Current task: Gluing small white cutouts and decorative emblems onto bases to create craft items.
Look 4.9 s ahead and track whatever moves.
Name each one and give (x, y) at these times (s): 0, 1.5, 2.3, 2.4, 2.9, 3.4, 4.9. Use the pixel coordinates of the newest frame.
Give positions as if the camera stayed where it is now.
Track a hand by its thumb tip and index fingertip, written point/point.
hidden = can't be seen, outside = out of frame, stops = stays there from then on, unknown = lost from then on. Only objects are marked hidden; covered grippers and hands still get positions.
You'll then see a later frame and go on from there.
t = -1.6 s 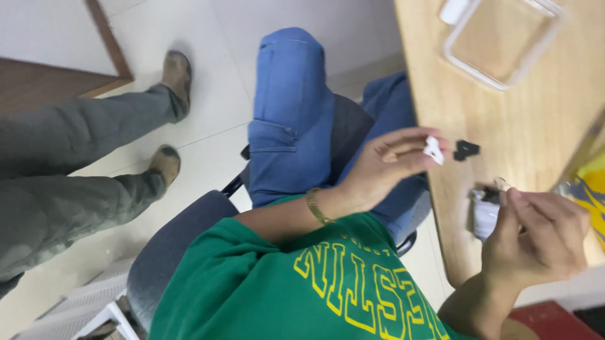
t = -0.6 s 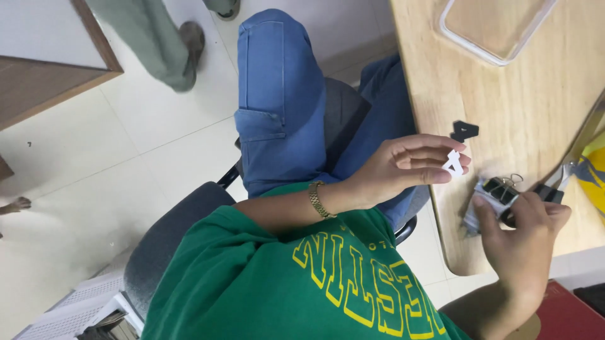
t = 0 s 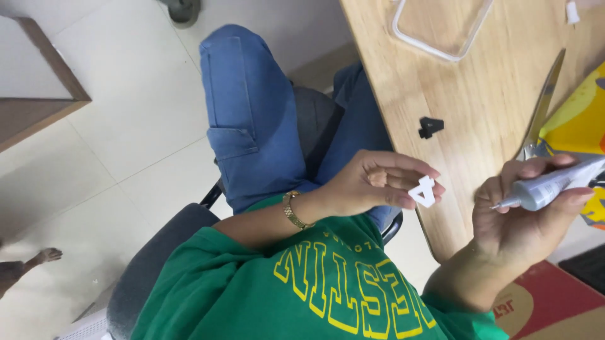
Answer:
gold number 4 cutout with white back: (423, 192) (443, 209) (439, 212) (438, 212) (438, 207) (435, 203) (440, 206)
glue tube with binder clip: (553, 185) (557, 226) (544, 225) (544, 226) (547, 231) (541, 236) (524, 242)
left hand: (411, 209)/(435, 175) (431, 230)/(454, 190) (425, 232)/(448, 193) (424, 231)/(448, 193) (425, 229)/(448, 189) (424, 224)/(446, 184) (427, 229)/(449, 188)
right hand: (586, 195)/(564, 159) (593, 243)/(560, 205) (578, 240)/(553, 206) (585, 244)/(556, 206) (581, 252)/(555, 209) (576, 257)/(553, 215) (545, 261)/(525, 221)

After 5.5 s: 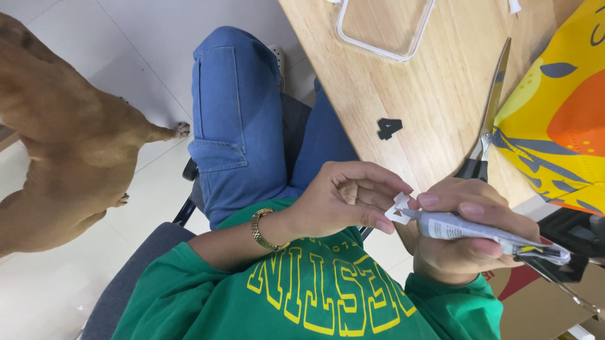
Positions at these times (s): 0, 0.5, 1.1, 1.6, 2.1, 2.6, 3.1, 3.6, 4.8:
gold number 4 cutout with white back: (399, 209) (397, 208) (348, 156) (377, 164) (389, 172) (405, 178) (430, 183) (424, 184) (454, 176)
glue tube with binder clip: (470, 230) (485, 219) (428, 193) (436, 181) (443, 184) (451, 187) (461, 190) stops
left hand: (390, 234)/(407, 190) (386, 231)/(405, 191) (342, 177)/(352, 141) (377, 175)/(390, 154) (383, 174)/(419, 144) (393, 184)/(448, 142) (425, 201)/(451, 151) (414, 188)/(448, 158) (385, 135)/(391, 124)
right hand: (493, 246)/(479, 208) (508, 235)/(495, 202) (414, 202)/(442, 209) (439, 177)/(464, 161) (410, 185)/(400, 173) (407, 192)/(412, 174) (421, 198)/(438, 186) (414, 194)/(432, 190) (444, 184)/(456, 178)

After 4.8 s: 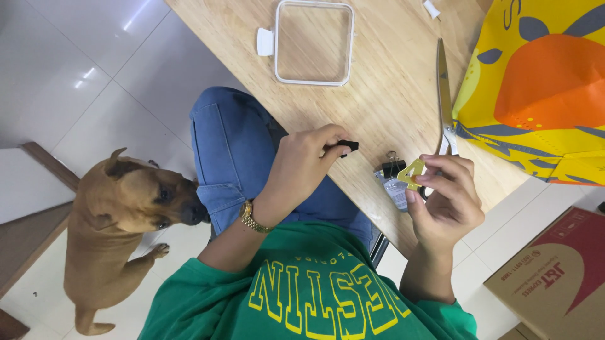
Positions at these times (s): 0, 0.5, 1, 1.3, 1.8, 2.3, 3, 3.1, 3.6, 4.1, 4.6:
gold number 4 cutout with white back: (412, 175) (410, 174) (401, 173) (364, 172) (363, 161) (379, 189) (364, 190) (364, 188) (378, 187) (364, 189) (365, 187)
black number 4 base: (347, 146) (353, 146) (339, 147) (341, 148) (331, 154) (351, 180) (354, 159) (353, 158) (354, 168) (362, 176) (361, 182)
left hand: (346, 150)/(348, 139) (346, 151)/(342, 147) (336, 147)/(341, 140) (338, 145)/(345, 139) (327, 157)/(323, 154) (345, 182)/(340, 181) (352, 177)/(350, 157) (351, 173)/(350, 151) (340, 179)/(359, 148) (351, 192)/(369, 160) (351, 196)/(370, 163)
right hand: (404, 185)/(416, 177) (402, 185)/(413, 177) (397, 185)/(407, 177) (368, 185)/(368, 174) (366, 176)/(369, 166) (377, 212)/(388, 195) (363, 206)/(370, 195) (365, 206)/(372, 195) (371, 207)/(387, 194) (361, 206)/(372, 195) (362, 205)/(371, 194)

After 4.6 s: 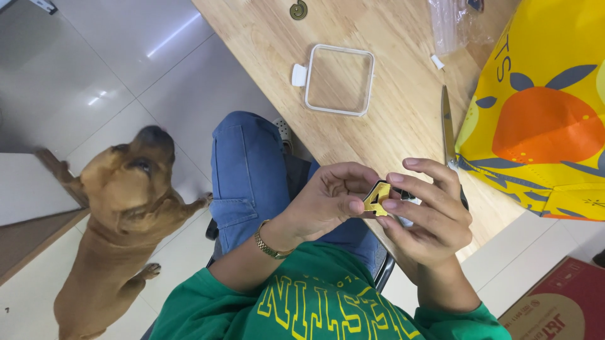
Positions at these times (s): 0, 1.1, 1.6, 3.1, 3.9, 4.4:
gold number 4 cutout with white back: (378, 200) (381, 201) (385, 190) (391, 161) (393, 168) (369, 183)
black number 4 base: (375, 195) (378, 197) (383, 187) (389, 158) (390, 166) hidden
left hand: (366, 207)/(382, 182) (369, 209)/(382, 184) (375, 198)/(385, 175) (380, 168)/(380, 171) (381, 174)/(382, 177) (366, 175)/(364, 179)
right hand: (376, 215)/(384, 206) (376, 218)/(384, 206) (424, 213)/(424, 182) (395, 171)/(398, 169) (384, 178)/(391, 179) (357, 187)/(365, 188)

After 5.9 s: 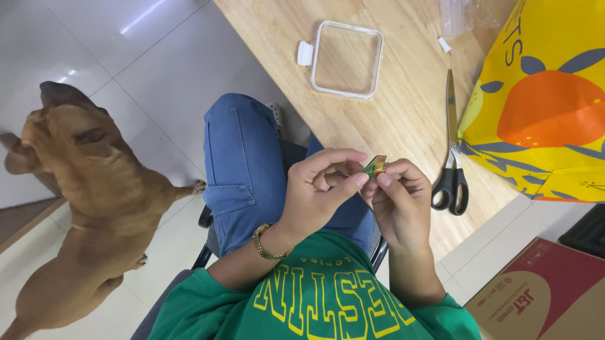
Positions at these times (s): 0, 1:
left hand: (368, 177)/(365, 154) (366, 178)/(367, 168)

